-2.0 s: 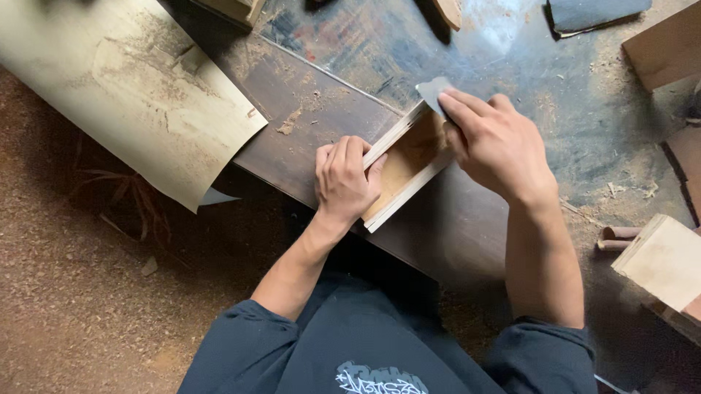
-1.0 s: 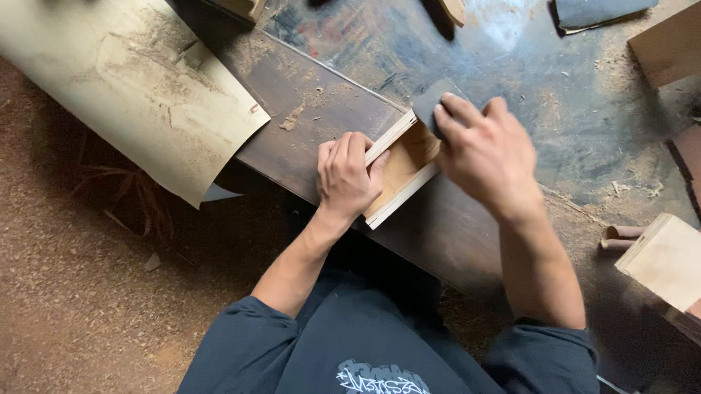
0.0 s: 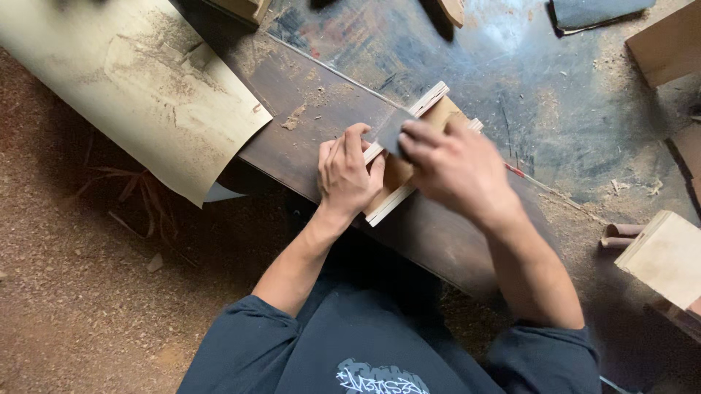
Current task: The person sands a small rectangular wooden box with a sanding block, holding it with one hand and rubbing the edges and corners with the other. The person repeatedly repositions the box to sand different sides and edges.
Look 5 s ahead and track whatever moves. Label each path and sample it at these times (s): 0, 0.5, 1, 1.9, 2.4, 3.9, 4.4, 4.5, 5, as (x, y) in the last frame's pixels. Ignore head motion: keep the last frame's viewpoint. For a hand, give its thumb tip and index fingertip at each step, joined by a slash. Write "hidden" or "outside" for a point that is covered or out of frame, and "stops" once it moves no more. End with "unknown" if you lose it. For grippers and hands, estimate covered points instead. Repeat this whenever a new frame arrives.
small rectangular wooden box: (413, 154) (414, 154) (412, 153) (421, 148) (424, 139) (438, 125) (441, 126) (440, 129) (435, 131)
small gray sandpaper piece: (396, 132) (449, 88) (406, 116) (380, 146) (415, 110) (412, 105) (399, 119) (388, 138) (450, 90)
left hand: (382, 151)/(367, 126) (383, 153)/(364, 121) (381, 152)/(363, 119) (373, 165)/(361, 132) (371, 158)/(357, 132) (381, 142)/(363, 117) (380, 142)/(372, 130) (377, 144)/(372, 130) (383, 142)/(371, 131)
right hand: (416, 160)/(409, 135) (449, 123)/(447, 101) (421, 154)/(410, 122) (402, 174)/(394, 147) (420, 145)/(413, 118) (412, 147)/(406, 114) (407, 157)/(404, 128) (399, 171)/(396, 146) (445, 132)/(453, 97)

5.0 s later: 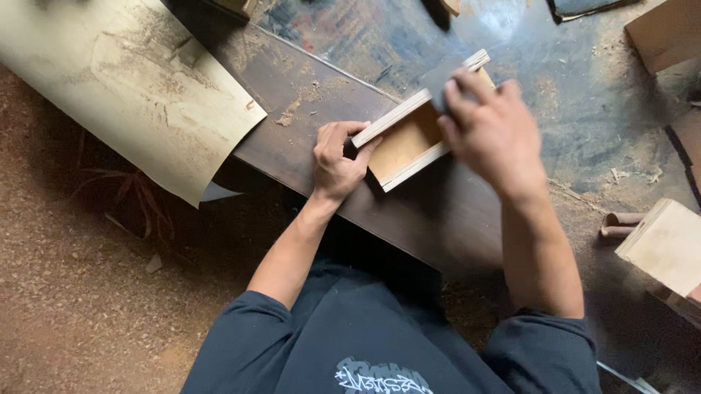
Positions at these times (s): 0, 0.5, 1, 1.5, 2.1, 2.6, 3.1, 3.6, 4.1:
small gray sandpaper piece: (444, 82) (451, 89) (449, 94) (464, 82) (475, 75) (424, 107) (466, 73) (399, 123) (409, 108)
left hand: (377, 137)/(365, 126) (418, 128)/(404, 96) (412, 117)/(410, 100) (414, 116)/(408, 93) (408, 118)/(401, 73) (404, 117)/(404, 69) (406, 119)/(399, 69) (377, 139)/(367, 105) (375, 140)/(361, 104)
right hand: (439, 126)/(447, 90) (437, 127)/(448, 103) (460, 121)/(462, 99) (454, 123)/(456, 96) (471, 108)/(476, 87) (428, 134)/(434, 116) (461, 112)/(465, 83) (411, 154)/(407, 129) (408, 151)/(405, 122)

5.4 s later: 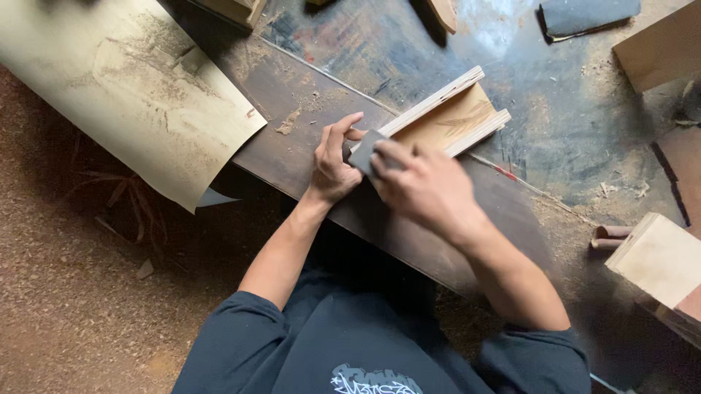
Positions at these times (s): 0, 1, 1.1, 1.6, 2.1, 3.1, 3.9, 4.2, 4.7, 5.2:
small rectangular wooden box: (430, 131) (432, 136) (431, 138) (429, 138) (430, 135) (430, 135) (428, 135) (429, 136) (433, 131) (460, 148)
small gray sandpaper piece: (369, 153) (417, 130) (410, 135) (468, 88) (424, 109) (418, 112) (424, 110) (444, 99) (515, 88) (488, 129)
left hand: (373, 148)/(357, 113) (378, 150)/(361, 116) (377, 149)/(360, 117) (375, 150)/(358, 117) (374, 149)/(357, 115) (375, 151)/(358, 118) (376, 150)/(360, 118) (375, 150)/(359, 118) (386, 143)/(397, 133) (410, 171)/(389, 127)
right hand: (389, 174)/(385, 157) (419, 159)/(425, 135) (415, 164)/(419, 143) (463, 122)/(469, 94) (434, 146)/(425, 118) (418, 146)/(418, 119) (418, 145)/(420, 120) (439, 133)/(444, 103) (503, 128)/(520, 89) (482, 167)/(492, 127)

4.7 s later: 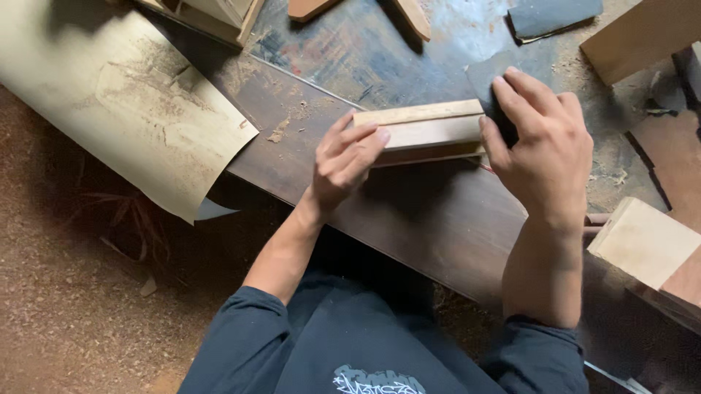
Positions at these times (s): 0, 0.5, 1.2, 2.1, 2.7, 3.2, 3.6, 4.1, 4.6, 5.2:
small rectangular wooden box: (421, 129) (446, 144) (403, 89) (402, 89) (401, 84) (402, 82) (403, 81) (388, 103) (402, 97) (400, 105)
small gray sandpaper piece: (493, 83) (470, 123) (373, 134) (404, 106) (370, 136) (383, 117) (391, 110) (419, 90) (385, 124) (446, 85)
left hand: (377, 143)/(386, 133) (401, 169)/(378, 128) (374, 142)/(337, 116) (376, 145)/(340, 122) (375, 143)/(338, 119) (367, 142)/(338, 118) (369, 142)/(338, 119) (370, 147)/(328, 100) (374, 136)/(360, 86) (383, 133)/(362, 94)
right hand: (485, 122)/(497, 84) (468, 160)/(474, 120) (398, 164)/(383, 139) (413, 151)/(397, 122) (402, 166)/(385, 140) (403, 161)/(386, 128) (415, 144)/(398, 121) (422, 132)/(414, 101) (409, 156)/(398, 128) (443, 125)/(439, 97)

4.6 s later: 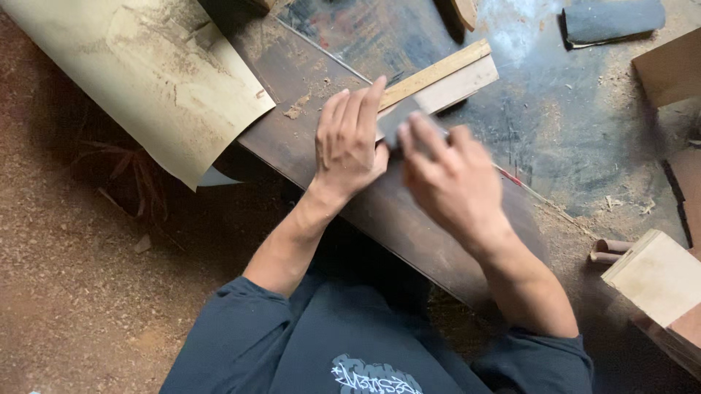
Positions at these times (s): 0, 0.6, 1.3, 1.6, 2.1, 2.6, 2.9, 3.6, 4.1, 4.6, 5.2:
small gray sandpaper piece: (401, 120) (469, 88) (484, 82) (447, 102) (533, 88) (468, 87) (453, 101) (488, 66) (416, 101) (462, 68) (411, 104)
left hand: (387, 131)/(380, 77) (397, 129)/(381, 86) (398, 134)/(382, 88) (399, 131)/(380, 88) (400, 132)/(384, 89) (402, 132)/(382, 90) (401, 133)/(384, 90) (401, 135)/(382, 93) (399, 130)/(377, 82) (404, 130)/(376, 84) (394, 128)/(376, 81)
right hand: (420, 157)/(413, 127) (460, 131)/(460, 100) (469, 125)/(475, 93) (458, 127)/(461, 106) (522, 101)/(527, 85) (465, 117)/(471, 91) (454, 139)/(455, 107) (482, 106)/(493, 75) (431, 139)/(429, 105) (451, 111)/(456, 76) (427, 141)/(420, 109)

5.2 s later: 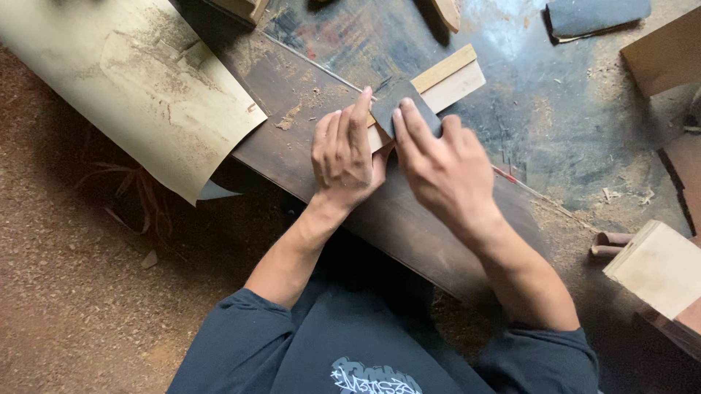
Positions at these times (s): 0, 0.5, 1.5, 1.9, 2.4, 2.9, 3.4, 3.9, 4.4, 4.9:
small rectangular wooden box: (411, 103) (407, 105) (410, 104) (412, 104) (408, 107) (412, 105) (426, 96) (438, 90) (435, 88) (437, 81)
small gray sandpaper piece: (400, 106) (449, 62) (389, 114) (418, 91) (457, 58) (465, 60) (392, 108) (379, 121) (413, 85) (370, 119)
left hand: (386, 130)/(364, 85) (394, 130)/(361, 87) (386, 129)/(360, 89) (390, 134)/(362, 90) (397, 131)/(364, 90) (401, 137)/(364, 90) (391, 147)/(328, 96) (393, 138)/(361, 107) (397, 141)/(363, 110) (390, 134)/(361, 115)
right hand: (418, 142)/(409, 111) (441, 97)/(445, 67) (415, 139)/(404, 112) (424, 125)/(422, 98) (454, 90)/(460, 60) (457, 98)/(466, 65) (413, 141)/(405, 111) (406, 138)/(394, 115) (409, 119)/(408, 88) (379, 155)/(370, 122)

